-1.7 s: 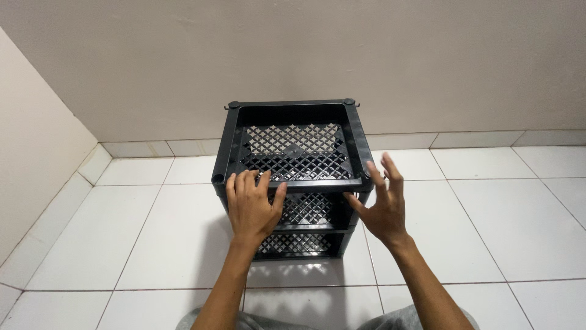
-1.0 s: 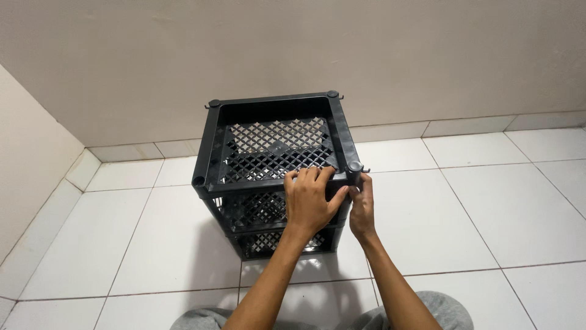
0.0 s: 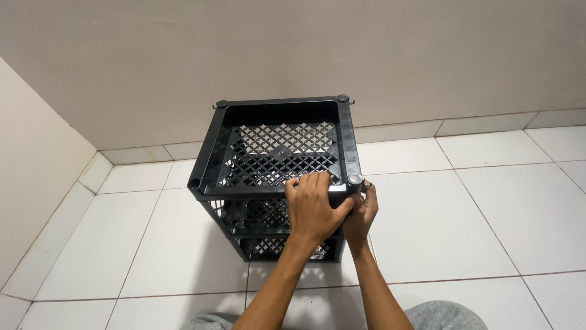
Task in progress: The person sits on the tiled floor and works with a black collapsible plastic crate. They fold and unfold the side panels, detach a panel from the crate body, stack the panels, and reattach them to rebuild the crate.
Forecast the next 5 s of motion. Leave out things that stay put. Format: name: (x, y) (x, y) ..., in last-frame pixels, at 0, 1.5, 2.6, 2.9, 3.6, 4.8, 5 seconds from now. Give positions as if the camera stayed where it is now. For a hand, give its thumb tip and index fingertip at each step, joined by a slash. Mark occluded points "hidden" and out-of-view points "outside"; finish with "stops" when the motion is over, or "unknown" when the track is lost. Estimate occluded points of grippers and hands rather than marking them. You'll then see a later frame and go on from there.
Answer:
black plastic tray with corner hooks: (280, 148) (276, 150) (317, 134) (315, 137) (305, 146) (262, 159) (260, 158)
black lattice side panel: (215, 207) hidden hidden hidden hidden (192, 195) (189, 193)
black plastic lattice tray: (273, 209) (279, 208) (308, 206) (309, 205) (294, 217) (260, 220) (257, 218)
black crate base with lattice sides: (286, 247) (274, 251) (293, 247) (296, 249) (284, 258) (257, 254) (255, 255)
left hand: (354, 200)/(330, 188) (227, 201)/(219, 187) (259, 174)/(261, 156) (266, 173)/(270, 170) (237, 181)/(245, 179) (317, 256)/(287, 230) (322, 222)/(297, 209)
right hand: (359, 194)/(352, 185) (220, 207)/(201, 175) (337, 197)/(334, 167) (284, 188)/(287, 154) (334, 220)/(339, 168) (380, 142)/(369, 134) (369, 146)/(357, 139)

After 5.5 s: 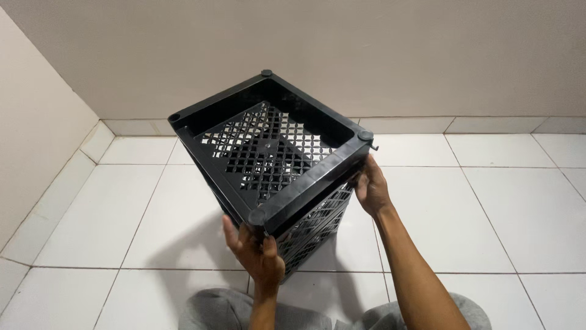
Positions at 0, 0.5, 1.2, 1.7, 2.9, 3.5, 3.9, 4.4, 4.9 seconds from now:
black plastic tray with corner hooks: (269, 147) (271, 143) (352, 56) (395, 184) (390, 193) stops
black lattice side panel: (316, 218) (312, 219) (306, 196) (313, 185) (330, 169) (337, 163) (335, 160) (328, 199) (277, 194)
black lattice side panel: hidden hidden (221, 127) (207, 134) (208, 142) (210, 142) (210, 141) (248, 119) (289, 102)
black plastic lattice tray: hidden hidden (261, 182) (260, 182) (274, 178) (274, 181) (274, 180) (286, 179) (290, 161)
black crate base with lattice sides: (288, 248) (285, 243) (269, 227) (256, 222) (266, 222) (262, 223) (263, 225) (296, 230) (287, 224)
left hand: (268, 237)/(236, 215) (292, 231)/(253, 210) (283, 215)/(275, 220) (295, 240)/(281, 209) (325, 224)/(316, 213) (326, 227)/(321, 214) (327, 229)/(320, 223) (289, 256)/(285, 242) (292, 239)/(284, 227)
right hand: (371, 159)/(352, 155) (320, 202)/(317, 172) (386, 151)/(387, 124) (389, 230)/(392, 217) (335, 211)/(340, 167) (330, 208)/(327, 174) (321, 204)/(323, 167) (379, 187)/(374, 173) (335, 215)/(336, 192)

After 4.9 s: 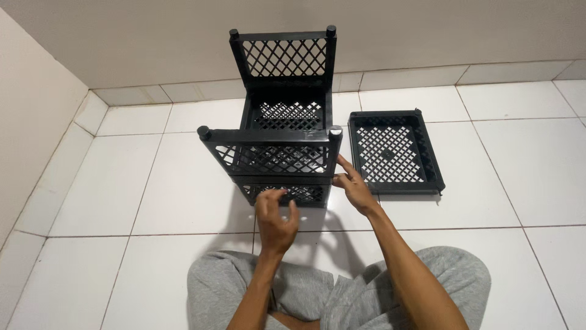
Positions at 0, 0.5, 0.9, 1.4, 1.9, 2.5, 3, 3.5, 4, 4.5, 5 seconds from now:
black lattice side panel: (277, 158) (265, 161) (262, 162) (262, 163) (266, 165) (418, 142) (390, 150) (379, 151) stops
black lattice side panel: (285, 58) (287, 62) (287, 64) (288, 64) (290, 62) (287, 65) (287, 65) (293, 66) (303, 100) stops
black plastic lattice tray: (288, 124) (285, 129) (284, 130) (286, 130) (287, 135) (285, 144) (285, 144) (283, 143) (246, 138) stops
black crate base with lattice sides: (288, 188) (283, 193) (281, 196) (283, 196) (283, 196) (284, 192) (284, 192) (277, 186) (252, 181) (245, 181) (244, 181)
left hand: (293, 202)/(285, 191) (332, 161)/(318, 134) (328, 163)/(314, 144) (334, 159)/(319, 135) (233, 177)/(210, 157) (303, 201)/(295, 184) (309, 206)/(293, 191) (328, 203)/(316, 190) (281, 202)/(265, 171) (304, 180)/(286, 171) (304, 181)/(290, 172)
right hand: (336, 177)/(337, 153) (329, 176)/(330, 157) (325, 187)/(330, 159) (332, 183)/(335, 161) (317, 154)/(318, 147) (457, 172)/(437, 164) (386, 182)/(404, 172) (362, 201)/(364, 196) (347, 171)/(353, 155) (287, 155)/(284, 111) (287, 154)/(290, 118)

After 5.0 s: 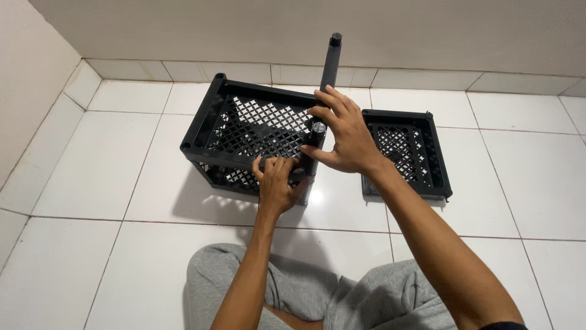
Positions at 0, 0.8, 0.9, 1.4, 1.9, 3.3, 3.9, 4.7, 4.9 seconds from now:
black lattice side panel: (326, 93) (324, 100) (323, 101) (324, 106) (321, 111) (258, 151) (391, 57) (411, 154) (407, 151)
black plastic lattice tray: (256, 128) (258, 129) (256, 129) (258, 128) (257, 132) (285, 123) (282, 133) stops
black crate base with lattice sides: (255, 175) (255, 175) (253, 176) (253, 175) (253, 175) (274, 169) (274, 174) (283, 171) (278, 173)
left hand: (315, 179)/(300, 168) (315, 176)/(303, 168) (313, 176)/(304, 170) (308, 178)/(305, 170) (319, 186)/(300, 176) (317, 188)/(261, 173) (319, 192)/(256, 178) (324, 194)/(301, 173) (320, 190)/(309, 167)
right hand: (303, 151)/(310, 113) (318, 155)/(338, 113) (330, 163)/(342, 134) (313, 185)/(319, 161) (322, 173)/(317, 166) (304, 190)/(307, 180) (375, 152)/(380, 144) (392, 180)/(392, 184) (389, 183)/(387, 193)

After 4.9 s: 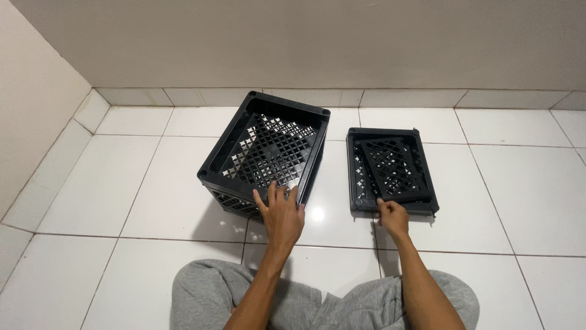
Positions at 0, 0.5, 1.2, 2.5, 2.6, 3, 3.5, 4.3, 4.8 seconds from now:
black plastic lattice tray: (268, 151) (254, 157) (262, 159) (281, 155) (279, 157) (280, 148) (287, 150) (286, 155) (276, 152)
black crate base with lattice sides: (262, 191) (260, 200) (250, 209) (257, 196) (257, 197) (278, 203) (275, 195) (277, 191) (269, 194)
left hand: (305, 206)/(295, 185) (213, 207)/(213, 192) (284, 224)/(285, 216) (285, 215)/(271, 223) (281, 216)/(270, 224) (238, 193)/(232, 197) (308, 215)/(267, 199) (282, 227)/(247, 199) (291, 227)/(283, 216)
right hand: (378, 200)/(378, 210) (355, 206)/(363, 187) (291, 225)/(292, 202) (276, 218)/(283, 197) (276, 223)/(280, 195) (325, 207)/(325, 184) (282, 204)/(296, 192) (268, 209)/(275, 191) (307, 212)/(312, 194)

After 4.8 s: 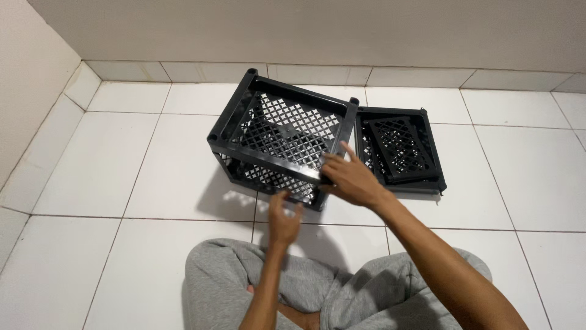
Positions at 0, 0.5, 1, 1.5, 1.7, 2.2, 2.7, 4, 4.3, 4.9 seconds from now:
black plastic lattice tray: (287, 128) (281, 133) (282, 134) (295, 132) (295, 132) (310, 133) (300, 136) (379, 95) (432, 125) (414, 146)
black crate base with lattice sides: (279, 171) (274, 176) (292, 177) (286, 171) (286, 172) (298, 170) (294, 169) (290, 172) stops
left hand: (300, 205)/(291, 195) (313, 205)/(308, 202) (275, 205)/(272, 194) (314, 208)/(270, 188) (315, 196)/(270, 185) (316, 198)/(270, 182) (305, 205)/(265, 188) (273, 196)/(237, 178) (317, 230)/(308, 211) (321, 233)/(307, 205)
right hand: (319, 189)/(324, 172) (296, 205)/(305, 191) (353, 177)/(342, 142) (292, 206)/(299, 185) (288, 199)/(298, 183) (305, 199)/(317, 188) (279, 211)/(290, 186) (422, 138)/(421, 140) (428, 177)/(425, 181) (422, 182)/(425, 194)

